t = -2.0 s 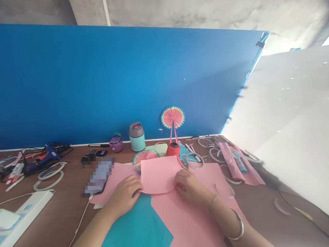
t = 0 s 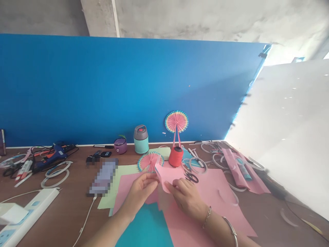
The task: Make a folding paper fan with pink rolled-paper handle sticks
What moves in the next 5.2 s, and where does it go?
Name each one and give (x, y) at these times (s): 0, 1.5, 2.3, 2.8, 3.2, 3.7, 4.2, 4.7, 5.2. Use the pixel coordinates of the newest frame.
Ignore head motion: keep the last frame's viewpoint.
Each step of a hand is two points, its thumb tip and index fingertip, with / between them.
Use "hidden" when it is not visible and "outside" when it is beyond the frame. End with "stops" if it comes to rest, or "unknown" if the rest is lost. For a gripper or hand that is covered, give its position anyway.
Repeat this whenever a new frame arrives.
pink paper sheet with blue edge strip: (169, 177) (160, 178) (156, 185) (157, 184) (157, 184) stops
left hand: (159, 182)/(159, 177) (144, 175)/(136, 150) (141, 177)/(137, 181) (136, 176)/(135, 165) (133, 193)/(140, 199) (133, 189)/(144, 186) (136, 186)/(142, 190) (128, 178)/(137, 174) (142, 201)/(139, 199)
right hand: (176, 188)/(164, 181) (183, 181)/(174, 179) (169, 208)/(164, 187) (172, 192)/(170, 198) (173, 193)/(170, 197) (172, 193)/(170, 197) stops

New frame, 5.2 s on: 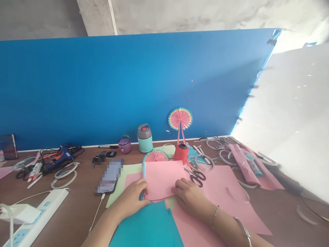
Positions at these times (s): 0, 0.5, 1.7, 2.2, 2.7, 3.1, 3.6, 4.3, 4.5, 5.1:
left hand: (149, 201)/(146, 198) (148, 206)/(147, 201) (140, 198)/(144, 202) (144, 192)/(144, 200) (141, 194)/(142, 199) (144, 189)/(144, 193) (145, 188)/(145, 195) (143, 188)/(147, 194) (143, 187)/(147, 192) (143, 186)/(146, 189)
right hand: (179, 194)/(176, 197) (185, 194)/(182, 198) (189, 192)/(188, 198) (190, 191)/(192, 195) (191, 192)/(193, 194) (192, 193)/(183, 190) (184, 196)/(172, 197) (180, 194)/(172, 195) stops

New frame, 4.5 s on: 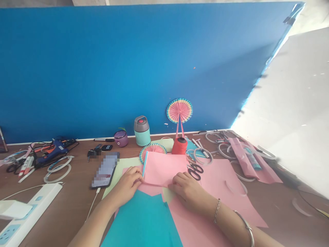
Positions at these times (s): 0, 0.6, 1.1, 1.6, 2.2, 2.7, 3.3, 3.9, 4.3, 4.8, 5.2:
left hand: (140, 181)/(144, 186) (140, 180)/(143, 183) (143, 183)/(148, 187) (142, 185)/(149, 188) (140, 193)/(154, 185) (140, 196)/(157, 187) (141, 197)/(156, 187) (138, 198)/(149, 191) (137, 197)/(148, 193) (141, 194)/(149, 191) (141, 194)/(149, 191)
right hand: (178, 188)/(169, 189) (179, 188)/(170, 190) (177, 185)/(172, 189) (178, 185)/(173, 188) (175, 186)/(173, 188) (172, 190)/(166, 189) (172, 189)/(168, 189) (193, 196)/(187, 198) (208, 191)/(203, 197) (189, 185)/(193, 191) (187, 183)/(192, 190)

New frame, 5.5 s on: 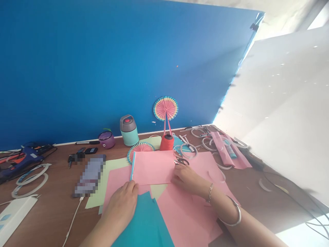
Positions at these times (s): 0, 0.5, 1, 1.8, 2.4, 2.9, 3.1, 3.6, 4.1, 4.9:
left hand: (130, 193)/(137, 190) (127, 199)/(146, 186) (126, 198)/(141, 186) (138, 184)/(140, 189) (137, 186)/(142, 191) (139, 184)/(142, 188) (138, 184)/(142, 185) (139, 185)/(152, 181) (137, 188)/(149, 185) (132, 189)/(133, 186)
right hand: (174, 178)/(180, 183) (172, 179)/(172, 181) (175, 178)/(178, 171) (169, 180)/(170, 184) (171, 181)/(169, 183) (171, 176)/(173, 181) (170, 176)/(174, 180) (168, 178)/(159, 181) (175, 178)/(168, 183) (182, 181)/(178, 188)

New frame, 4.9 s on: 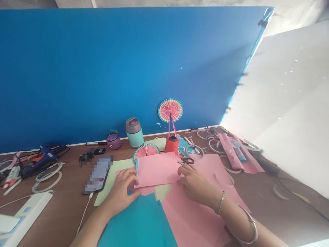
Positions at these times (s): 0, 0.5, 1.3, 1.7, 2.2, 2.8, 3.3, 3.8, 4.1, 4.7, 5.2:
left hand: (137, 190)/(138, 187) (139, 186)/(139, 191) (132, 186)/(136, 186) (138, 188)/(144, 189) (139, 188)/(140, 196) (137, 190)/(141, 195) (134, 191)/(141, 195) (137, 188)/(142, 193) (137, 188)/(143, 191) (140, 185)/(141, 189) (139, 183)/(139, 188)
right hand: (188, 184)/(183, 191) (188, 184)/(183, 190) (185, 186)/(185, 191) (184, 181)/(183, 187) (182, 180)/(182, 185) (180, 181)/(180, 187) (178, 181)/(180, 188) (172, 180)/(175, 187) (173, 182)/(173, 185) (173, 177)/(173, 182) (172, 176)/(177, 182)

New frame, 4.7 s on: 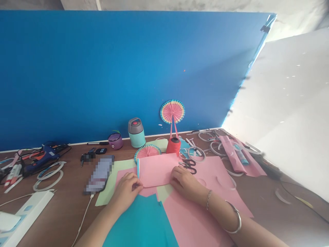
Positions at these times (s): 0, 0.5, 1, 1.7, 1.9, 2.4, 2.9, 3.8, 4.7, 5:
left hand: (142, 185)/(142, 190) (141, 183)/(140, 188) (140, 184)/(139, 187) (137, 187)/(157, 180) (138, 189)/(158, 182) (140, 190)/(157, 184) (136, 192)/(156, 183) (133, 183)/(144, 179) (139, 194)/(150, 185) (143, 190)/(151, 186)
right hand: (174, 179)/(174, 183) (174, 178)/(178, 183) (174, 177)/(179, 180) (171, 181)/(159, 181) (170, 183)/(159, 182) (172, 183)/(165, 183) (192, 182)/(183, 185) (168, 193)/(165, 189) (169, 192)/(166, 189) (171, 185)/(170, 190)

